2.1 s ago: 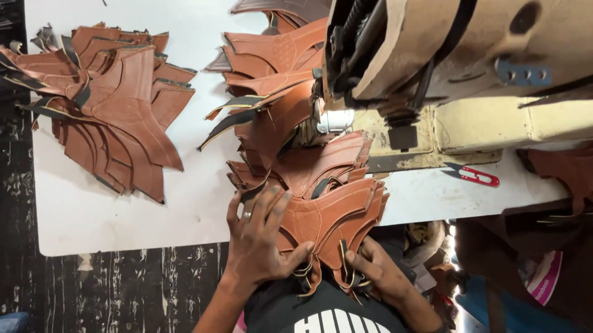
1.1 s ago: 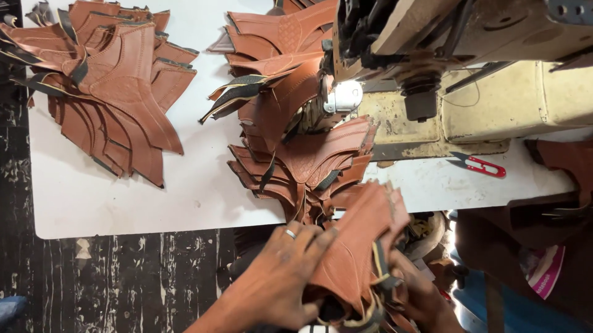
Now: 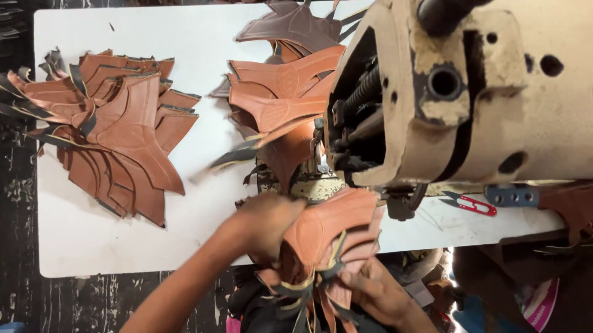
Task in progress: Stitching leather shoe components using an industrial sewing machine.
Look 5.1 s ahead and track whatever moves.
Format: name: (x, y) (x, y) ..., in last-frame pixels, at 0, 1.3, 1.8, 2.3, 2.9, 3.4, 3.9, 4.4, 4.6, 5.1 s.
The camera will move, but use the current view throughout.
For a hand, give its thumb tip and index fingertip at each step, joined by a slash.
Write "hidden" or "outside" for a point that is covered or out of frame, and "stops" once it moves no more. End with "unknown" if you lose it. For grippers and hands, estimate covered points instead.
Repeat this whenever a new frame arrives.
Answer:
stack of brown leather shoe pieces: (324, 240) (323, 219) (328, 210) stops
brown leather shoe upper: hidden hidden (326, 225) (325, 205) (307, 177) (321, 178) (314, 178) (300, 189) (298, 185) (288, 160)
left hand: (273, 259)/(289, 219) (315, 257)/(296, 190) (287, 253)/(300, 226) (323, 191)/(320, 184) (299, 183)/(299, 172) (310, 182)/(306, 174) (311, 177)/(305, 174) (307, 164)/(304, 167) (303, 164)/(302, 164) (301, 135)/(299, 149)
right hand: (347, 271)/(336, 265) (376, 218)/(381, 201) (363, 237)/(332, 242) (324, 231)/(320, 228) (387, 156)/(372, 143) (413, 124)/(375, 118) (375, 185)/(372, 174) (293, 247)/(295, 244) (290, 244)/(290, 241) (290, 221)/(279, 214)

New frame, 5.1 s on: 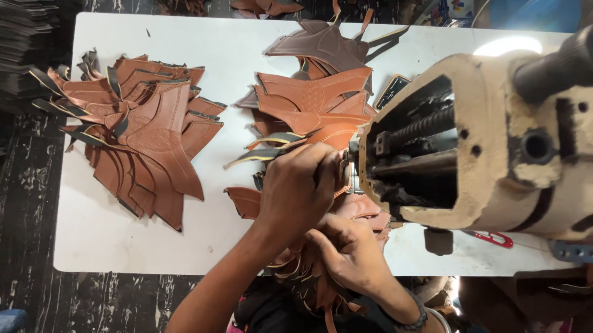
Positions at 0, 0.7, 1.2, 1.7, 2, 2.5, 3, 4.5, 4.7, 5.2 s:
brown leather shoe upper: (335, 185) (314, 141) stops
brown leather shoe upper: hidden hidden (370, 226) (340, 211) (343, 204) (342, 202) (340, 199) (330, 174) stops
brown leather shoe upper: hidden hidden hidden hidden hidden hidden hidden (431, 252) (453, 259) (376, 212)
left hand: (335, 155)/(331, 167) (324, 215)/(319, 200) (352, 223)/(346, 223) (329, 191)/(323, 195) (332, 186)/(331, 187) (328, 187)/(328, 186) (329, 184)/(330, 185) (385, 239)/(382, 226) (378, 251)/(376, 239) (343, 198)/(340, 202)
right hand: (311, 235)/(300, 227) (385, 222)/(370, 207) (364, 238)/(376, 223) (334, 229)/(330, 229) (335, 222)/(327, 227) (334, 222)/(329, 230) (333, 220)/(325, 226) (387, 225)/(384, 212) (383, 248)/(388, 237) (345, 233)/(339, 234)

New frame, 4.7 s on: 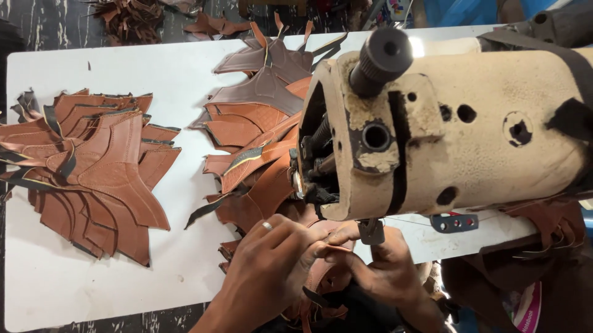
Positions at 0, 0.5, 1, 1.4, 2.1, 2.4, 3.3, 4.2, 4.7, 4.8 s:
brown leather shoe upper: (332, 250) (292, 220) (284, 215) (280, 198) (226, 130) stops
brown leather shoe upper: hidden hidden hidden hidden hidden (298, 235) (273, 221) (262, 204) (234, 177) (234, 177)
left hand: (319, 255)/(316, 244) (284, 210)/(283, 214) (279, 198)/(275, 209) (276, 170)/(274, 182) (292, 223)/(276, 220) (302, 233)/(293, 220) (279, 206)/(277, 218) (277, 177)/(274, 182) (273, 204)/(267, 198) (302, 243)/(295, 230)
right hand: (331, 251)/(332, 240) (299, 243)/(293, 245) (294, 236)/(288, 241) (292, 216)/(285, 215) (358, 228)/(337, 219) (338, 233)/(332, 229) (291, 249)/(294, 253) (280, 230)/(281, 228) (344, 232)/(330, 213) (319, 218)/(328, 208)

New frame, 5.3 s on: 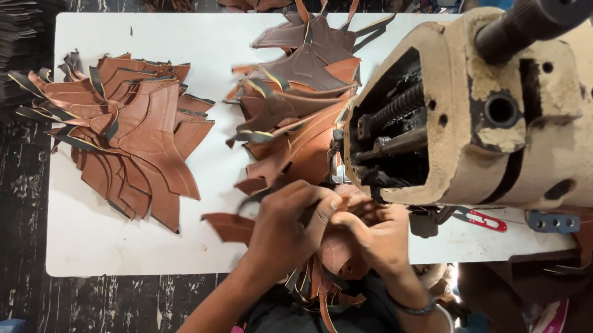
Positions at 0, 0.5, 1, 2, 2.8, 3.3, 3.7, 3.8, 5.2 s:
brown leather shoe upper: (338, 211) (329, 202) (327, 197) (296, 155) stops
brown leather shoe upper: hidden hidden hidden hidden (343, 221) (329, 206) (329, 198) (330, 196) (311, 152)
left hand: (335, 201)/(333, 197) (324, 176)/(318, 186) (321, 173)/(320, 179) (328, 215)/(325, 206) (336, 206)/(328, 207) (322, 182)/(320, 189) (323, 175)/(323, 183) (324, 172)/(323, 180) (291, 181)/(289, 132)
right hand: (338, 214)/(343, 211) (311, 242)/(310, 239) (309, 238)/(307, 237) (365, 204)/(366, 193) (350, 215)/(348, 219) (314, 238)/(317, 239) (315, 233)/(317, 231) (314, 230)/(316, 230) (371, 244)/(372, 218)

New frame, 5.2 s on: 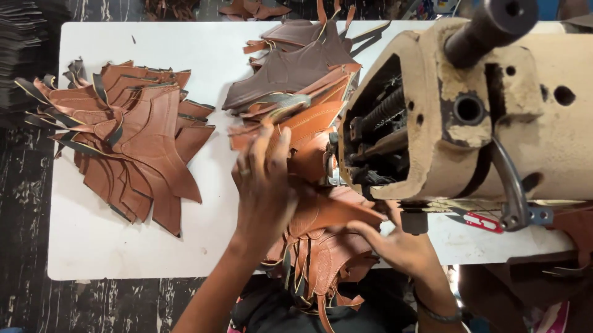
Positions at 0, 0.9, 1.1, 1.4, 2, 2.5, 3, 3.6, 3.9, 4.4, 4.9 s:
brown leather shoe upper: (306, 153) (294, 159) (294, 159) (294, 159) (294, 159) hidden hidden hidden hidden hidden hidden
brown leather shoe upper: (329, 213) (325, 203) (326, 198) (325, 183) (309, 155) (280, 172) stops
brown leather shoe upper: hidden hidden hidden hidden hidden (336, 208) (342, 229) (324, 210) (321, 205) (319, 187) (306, 156)
left hand: (287, 182)/(284, 134) (319, 179)/(311, 196) (316, 176)/(311, 189) (317, 159)/(313, 174) (319, 146)/(296, 129) (320, 203)/(300, 202) (338, 235)/(342, 221) (313, 194)/(312, 194) (314, 186)/(314, 188) (315, 163)/(315, 165) (319, 144)/(313, 138)
right hand: (367, 244)/(368, 219) (314, 239)/(319, 236) (310, 239)/(312, 234) (309, 225)/(309, 224) (365, 217)/(353, 201) (362, 213)/(369, 206) (351, 240)/(362, 229) (321, 227)/(314, 233) (320, 222)/(309, 224) (320, 203)/(312, 208) (339, 212)/(361, 194)

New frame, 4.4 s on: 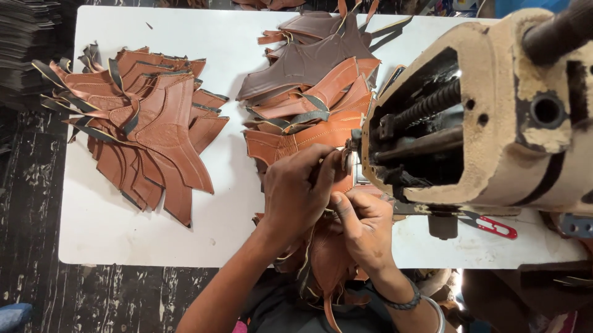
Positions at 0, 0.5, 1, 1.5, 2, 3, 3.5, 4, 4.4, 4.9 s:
brown leather shoe upper: (340, 180) (332, 147) (314, 160) stops
brown leather shoe upper: hidden hidden (369, 208) (360, 215) (346, 196) (288, 113) (313, 141) stops
brown leather shoe upper: hidden hidden hidden hidden hidden hidden (355, 202) (356, 204) (356, 217) (343, 200)
left hand: (338, 155)/(337, 157) (342, 136)/(337, 129) (368, 215)/(373, 202) (349, 208)/(348, 209) (337, 175)/(334, 185) (338, 135)/(341, 124) (342, 196)/(324, 197) (348, 207)/(328, 204) (352, 208)/(346, 207) (337, 175)/(329, 185)
right hand: (336, 198)/(327, 202) (354, 208)/(377, 191) (368, 209)/(378, 189) (375, 209)/(383, 212) (332, 221)/(335, 227) (344, 193)/(343, 187) (360, 212)/(376, 182) (356, 216)/(377, 195) (360, 223)/(368, 207) (327, 228)/(332, 236)

